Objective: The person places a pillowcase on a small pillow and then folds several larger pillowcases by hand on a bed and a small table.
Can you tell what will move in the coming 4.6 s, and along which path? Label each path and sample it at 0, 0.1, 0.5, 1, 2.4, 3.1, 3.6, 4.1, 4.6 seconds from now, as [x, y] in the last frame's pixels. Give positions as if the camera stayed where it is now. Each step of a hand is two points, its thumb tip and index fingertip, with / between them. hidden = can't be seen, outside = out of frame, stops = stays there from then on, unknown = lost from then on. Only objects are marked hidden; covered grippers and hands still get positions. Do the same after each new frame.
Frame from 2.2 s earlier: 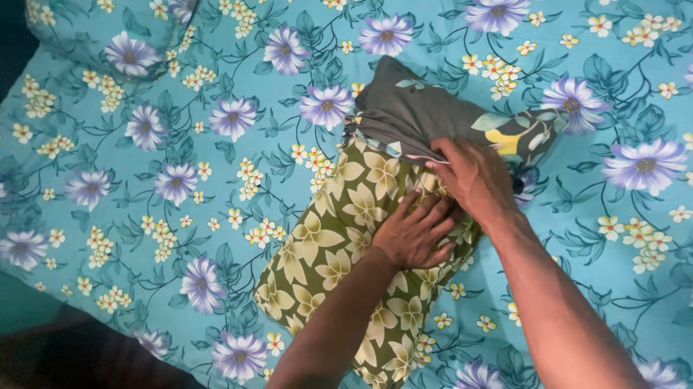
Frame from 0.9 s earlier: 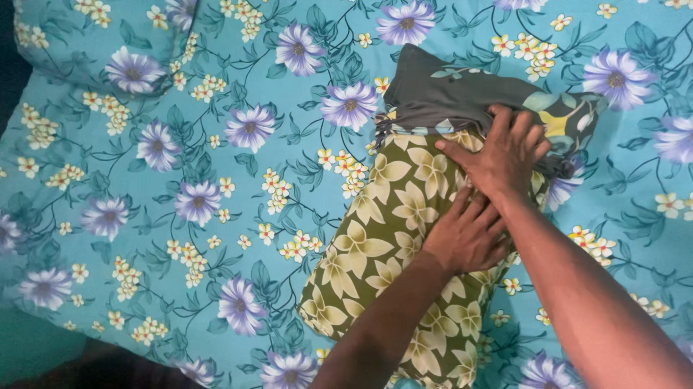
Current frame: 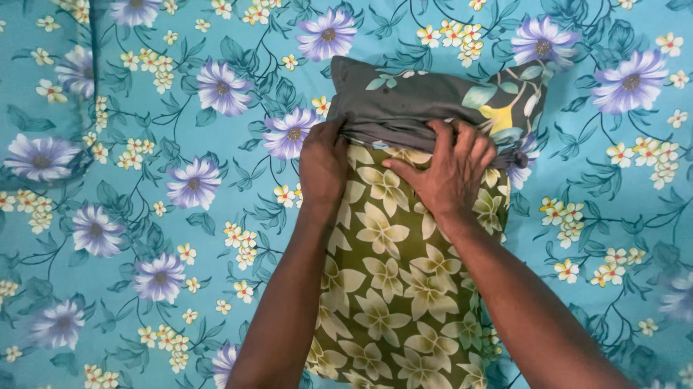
grey floral pillowcase: [433, 108] [431, 114] [425, 129] [431, 114] [362, 74] [445, 44] [412, 44] [381, 60] [368, 68]
olive green floral pillow: [401, 238] [404, 243] [401, 254] [403, 244] [434, 199] [443, 199] [427, 218] [423, 212] [433, 213]
left hand: [343, 140]/[341, 116] [340, 137]/[337, 119] [331, 136]/[324, 132] [341, 157]/[328, 150] [338, 223]/[335, 217] [379, 208]/[334, 183] [485, 79]/[480, 45] [472, 88]/[472, 55] [465, 52]/[463, 54]
right hand: [383, 164]/[436, 123] [382, 171]/[432, 132] [371, 183]/[416, 148] [386, 161]/[430, 128] [484, 171]/[479, 183] [490, 151]/[531, 119] [454, 135]/[497, 112] [444, 137]/[483, 114] [458, 134]/[485, 115]

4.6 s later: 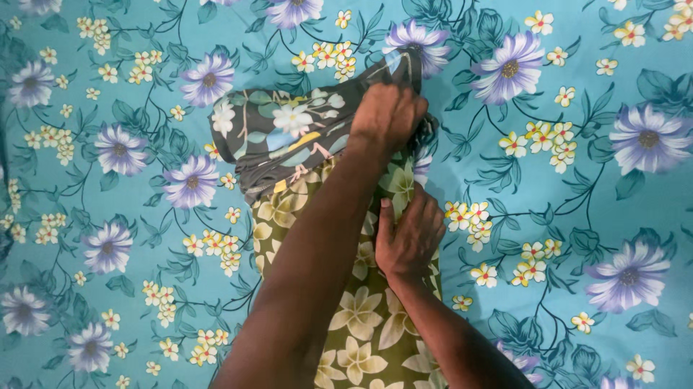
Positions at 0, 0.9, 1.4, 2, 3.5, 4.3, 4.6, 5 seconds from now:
grey floral pillowcase: [319, 124] [348, 132] [357, 142] [356, 141] [363, 117] [362, 107] [355, 101] [344, 105]
olive green floral pillow: [357, 276] [357, 271] [350, 273] [349, 270] [330, 251] [329, 242] [326, 246] [327, 253]
left hand: [409, 114]/[411, 113] [257, 130]/[232, 128] [253, 113]/[256, 122] [268, 84]/[243, 77] [378, 186]/[361, 151] [376, 182]/[358, 150] [374, 177]/[354, 145] [371, 175]/[350, 144]
right hand: [384, 201]/[415, 182] [391, 211]/[421, 198] [395, 219]/[421, 201] [389, 225]/[414, 206] [464, 63]/[459, 75] [462, 46]/[462, 71] [439, 70]/[439, 79] [441, 51]/[461, 41]

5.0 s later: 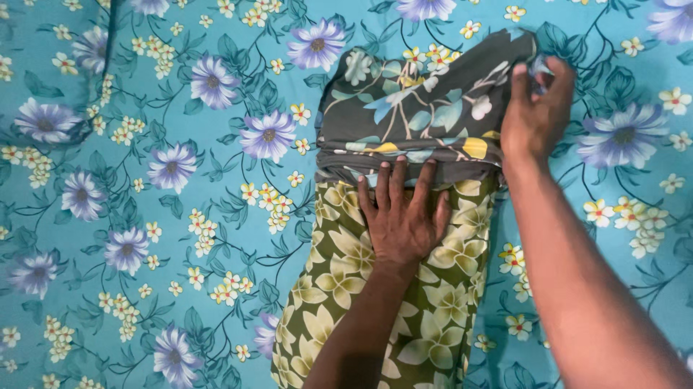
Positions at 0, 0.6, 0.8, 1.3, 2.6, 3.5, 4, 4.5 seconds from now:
grey floral pillowcase: [417, 117] [403, 115] [408, 107] [414, 112] [398, 120] [405, 122] [417, 121] [410, 112]
olive green floral pillow: [390, 265] [384, 269] [392, 265] [390, 256] [384, 278] [370, 270] [374, 264] [369, 271]
left hand: [444, 194]/[429, 161] [428, 189]/[404, 158] [422, 177]/[396, 148] [336, 88]/[340, 94] [426, 223]/[426, 182] [426, 229]/[422, 191] [427, 229]/[425, 196] [424, 223]/[425, 191]
right hand: [521, 77]/[543, 71] [457, 145]/[493, 139] [464, 139]/[497, 132] [465, 145]/[500, 137] [463, 154]/[494, 146] [491, 117]/[487, 121] [512, 81]/[506, 92] [491, 166]/[520, 159]

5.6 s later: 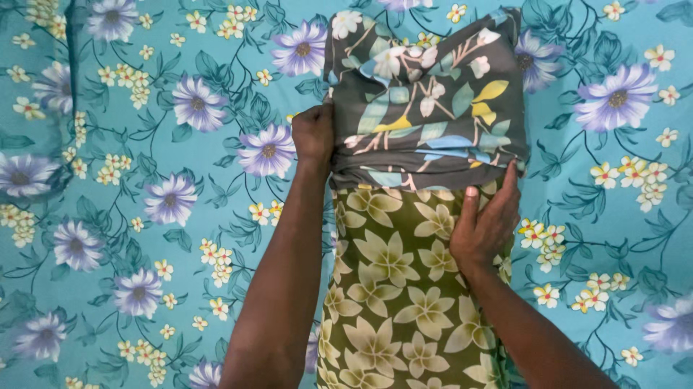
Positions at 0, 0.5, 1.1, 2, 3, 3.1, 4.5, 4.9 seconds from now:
grey floral pillowcase: [426, 106] [422, 116] [439, 116] [443, 195] [451, 224] [468, 215] outside outside
olive green floral pillow: [412, 270] [416, 259] outside stops
left hand: [328, 100]/[329, 118] [334, 78]/[332, 83] [342, 126]/[353, 142] [340, 128]/[344, 135] [322, 147]/[333, 160] [331, 133]/[345, 143] outside outside
right hand: [471, 186]/[514, 163] [464, 192]/[510, 167] [567, 184]/[574, 168] [559, 123]/[539, 124] [624, 125]/[613, 144] [654, 117]/[642, 140] outside outside

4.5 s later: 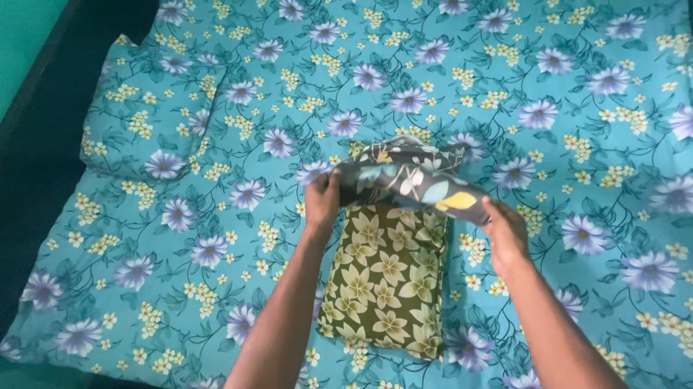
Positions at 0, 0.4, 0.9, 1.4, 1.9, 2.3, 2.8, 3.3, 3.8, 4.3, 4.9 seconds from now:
grey floral pillowcase: [409, 182] [379, 165] [341, 222] [347, 282] [340, 293] [345, 285] [346, 266] [329, 249] [342, 242] [350, 242] [359, 224]
left hand: [336, 170]/[336, 185] [316, 202]/[319, 213] [284, 267]/[282, 272] [287, 263]/[285, 259] [272, 254]/[275, 255] [288, 255]/[283, 256] [274, 298]/[273, 308] [249, 254]/[261, 251] [274, 227]/[281, 227] [292, 252]/[291, 255] [383, 283]/[412, 258]
right hand: [487, 202]/[481, 202] [447, 208]/[444, 210] [400, 281]/[402, 291] [405, 281]/[420, 284] [425, 280]/[430, 278] [412, 279]/[423, 276] [396, 334]/[400, 335] [406, 279]/[404, 272] [407, 251]/[407, 246] [388, 274]/[384, 276] [383, 271]/[378, 254]

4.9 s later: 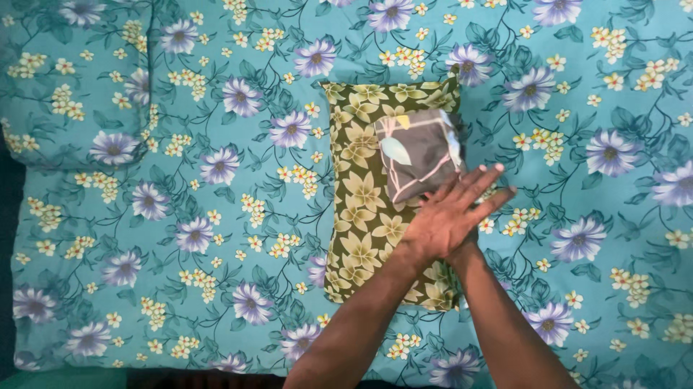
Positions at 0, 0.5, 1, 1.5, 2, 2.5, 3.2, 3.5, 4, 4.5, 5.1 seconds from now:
grey floral pillowcase: [419, 155] [429, 160] [431, 168] [429, 148] [412, 159] [400, 221] outside outside outside outside outside
left hand: [464, 217]/[506, 187] [433, 200]/[425, 162] [419, 169]/[413, 165] [406, 140]/[398, 130] [377, 158]/[365, 148] [375, 275]/[339, 263] outside outside outside outside outside
right hand: [445, 204]/[434, 185] [460, 187]/[495, 178] [456, 172]/[454, 168] [466, 154]/[492, 116] [453, 130]/[439, 120] [435, 178]/[419, 149] outside outside outside outside outside

